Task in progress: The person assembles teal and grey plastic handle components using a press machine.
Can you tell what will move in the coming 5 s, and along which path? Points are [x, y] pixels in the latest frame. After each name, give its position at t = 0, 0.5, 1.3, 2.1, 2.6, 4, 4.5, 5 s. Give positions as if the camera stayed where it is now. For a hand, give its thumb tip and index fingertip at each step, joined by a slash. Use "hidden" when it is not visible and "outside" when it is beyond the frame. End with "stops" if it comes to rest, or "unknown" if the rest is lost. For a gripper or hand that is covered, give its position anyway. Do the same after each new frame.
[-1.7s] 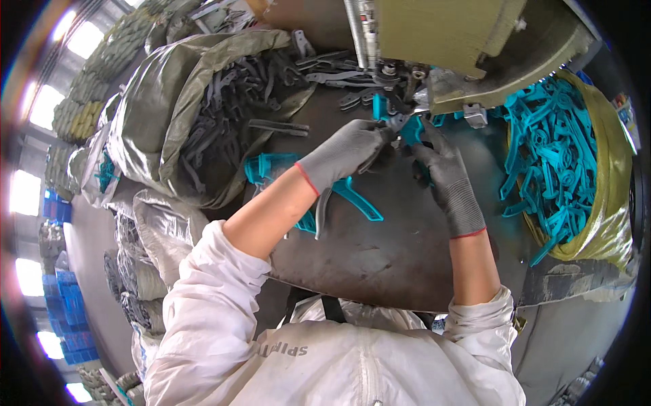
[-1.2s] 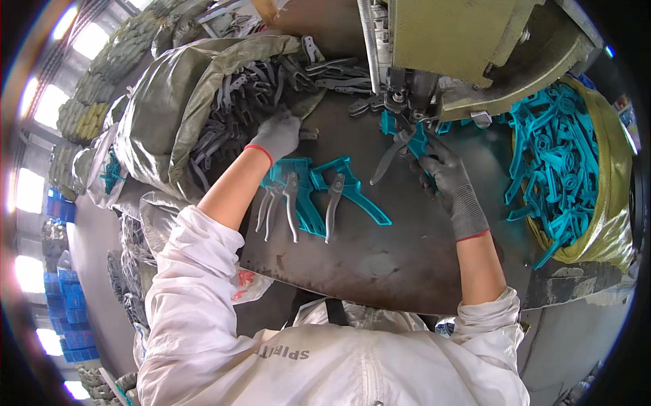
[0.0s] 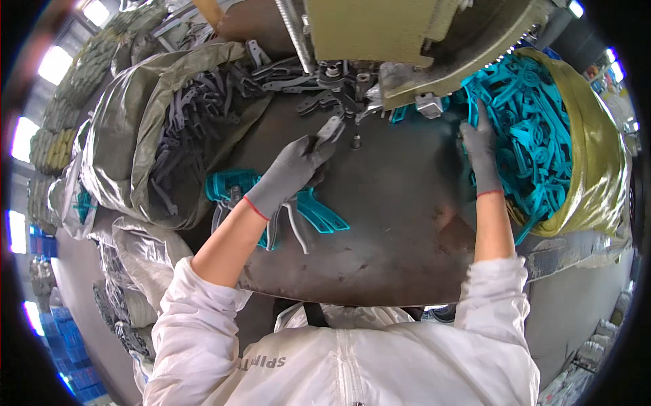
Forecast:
teal plastic handle frame: [474, 110] [362, 128] [357, 135] [309, 192] stops
grey lever handle: [321, 140] [330, 135] [331, 156] [310, 185] [296, 206] [296, 206] [296, 206] hidden
teal plastic handle frame: hidden hidden hidden [517, 166] [461, 141] [348, 140] [312, 165] [296, 194]
grey lever handle: hidden hidden hidden [309, 152] [322, 142] [339, 158] [306, 182] [318, 211]
teal plastic handle frame: hidden hidden hidden hidden [446, 147] [439, 144] [439, 144] [423, 159]
grey lever handle: hidden hidden hidden hidden hidden hidden [208, 117] [306, 126]
left hand: [333, 152]/[328, 157] [345, 129]/[347, 143] [226, 92]/[218, 72] [319, 150]/[321, 151] [326, 134]/[332, 139] [218, 124]/[224, 109] [210, 121]/[203, 116] [284, 140]/[298, 150]
right hand: [464, 126]/[479, 103] [377, 145]/[379, 116] [377, 154]/[373, 137] [498, 182]/[502, 162] [475, 159]/[480, 137] [372, 156]/[368, 147] [374, 157]/[377, 127] [416, 162]/[419, 153]

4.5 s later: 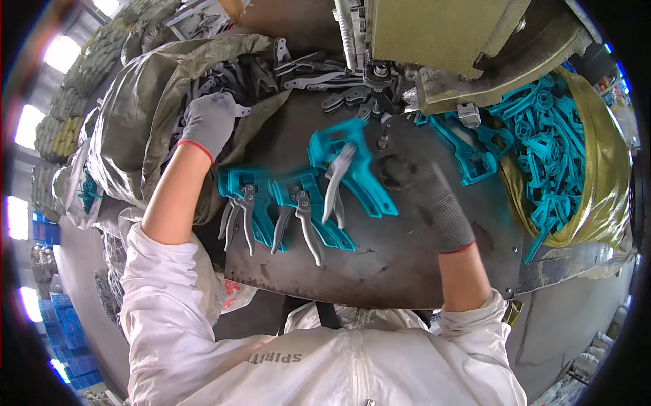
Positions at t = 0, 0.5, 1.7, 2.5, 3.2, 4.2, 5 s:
teal plastic handle frame: [354, 164] [337, 193] stops
grey lever handle: [335, 181] [345, 211] [345, 211] [345, 211] hidden hidden hidden
teal plastic handle frame: [466, 150] [445, 164] [392, 132] [393, 138] [351, 191] stops
grey lever handle: [228, 110] [336, 124] [365, 143] [370, 157] hidden [317, 192] [317, 192]
teal plastic handle frame: [493, 138] [493, 138] [493, 138] [493, 138] [472, 118] [399, 134] [395, 140]
grey lever handle: hidden hidden hidden [257, 77] [358, 152] [369, 138] [374, 159]
left hand: [231, 114]/[223, 109] [316, 137]/[327, 148] [378, 139]/[369, 150] [254, 89]/[251, 73] [352, 166]/[352, 160] [378, 142]/[367, 151] [291, 68]/[292, 56]
right hand: [399, 160]/[402, 130] [437, 167]/[438, 158] [401, 155]/[403, 127] [405, 161]/[404, 137] [450, 122]/[448, 111] [403, 151]/[402, 127] [402, 164]/[400, 140]

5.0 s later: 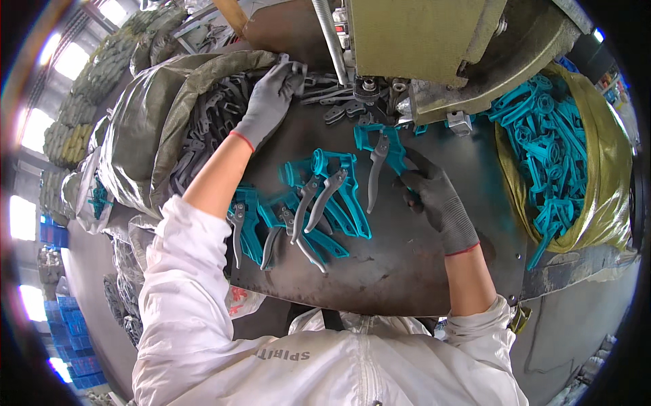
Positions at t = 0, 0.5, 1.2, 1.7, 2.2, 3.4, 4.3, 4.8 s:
teal plastic handle frame: [394, 152] [374, 163] [340, 202] [340, 202] [340, 202] hidden hidden hidden
grey lever handle: [375, 171] [357, 186] [331, 208] [331, 208] [331, 208] hidden hidden hidden
teal plastic handle frame: hidden hidden [520, 137] [412, 146] [392, 147] [323, 190] stops
grey lever handle: [292, 74] [392, 168] [351, 152] [369, 151] [363, 163] [321, 220] stops
teal plastic handle frame: hidden hidden hidden [461, 171] [461, 171] [463, 176] [393, 146] [392, 149]
left hand: [296, 80]/[296, 68] [390, 173]/[382, 181] [360, 146]/[359, 161] [377, 142]/[372, 153] [307, 102]/[300, 100] [368, 159]/[359, 167] [313, 129]/[314, 116] [251, 101]/[248, 94]
right hand: [404, 174]/[404, 150] [396, 165]/[394, 153] [522, 168]/[544, 138] [415, 155]/[412, 135] [402, 167]/[404, 141] [441, 190]/[445, 181] [403, 166]/[402, 141] [402, 166]/[402, 142]

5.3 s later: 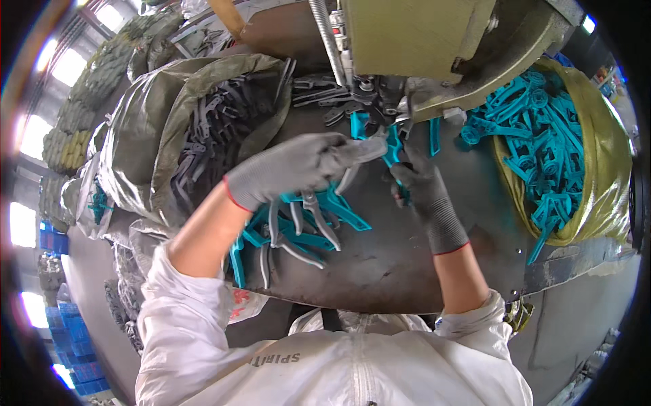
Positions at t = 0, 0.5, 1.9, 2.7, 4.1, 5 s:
teal plastic handle frame: [391, 147] [340, 199] [340, 199] hidden hidden hidden
grey lever handle: [349, 177] [322, 203] [322, 203] hidden hidden hidden
teal plastic handle frame: [490, 130] [463, 121] [385, 143] [342, 154] [331, 182] hidden
grey lever handle: [356, 152] [343, 148] [357, 159] hidden [310, 186] hidden
grey lever handle: hidden hidden hidden [374, 157] [362, 160] [352, 171]
left hand: [347, 155]/[338, 162] [351, 140]/[352, 157] [307, 93]/[310, 91] [383, 141]/[382, 166] [326, 114]/[326, 109] [320, 169]/[330, 163]
right hand: [389, 169]/[387, 146] [489, 136]/[476, 109] [388, 159]/[387, 134] [387, 149]/[383, 129] [395, 160]/[390, 148] [385, 169]/[381, 151]

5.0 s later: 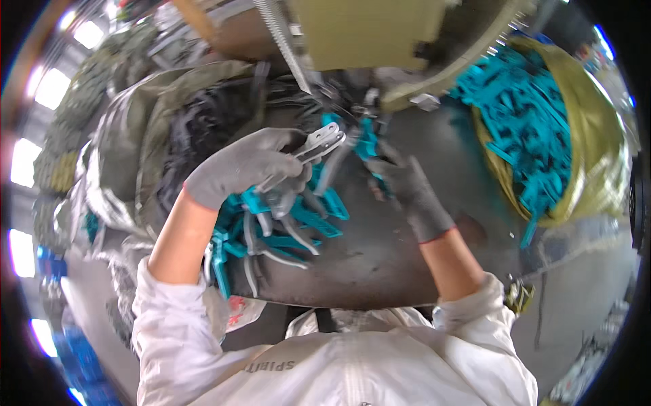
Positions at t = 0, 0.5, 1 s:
teal plastic handle frame: [366, 144] [322, 202] [322, 202]
grey lever handle: [332, 167] [314, 188] [294, 211]
grey lever handle: [307, 152] [322, 160] [332, 144]
teal plastic handle frame: [535, 215] [539, 206] [403, 139]
left hand: [297, 167]/[308, 161] [327, 166]/[334, 158] [340, 137]/[348, 146]
right hand: [365, 162]/[360, 145] [523, 206]/[547, 194] [403, 137]/[397, 125]

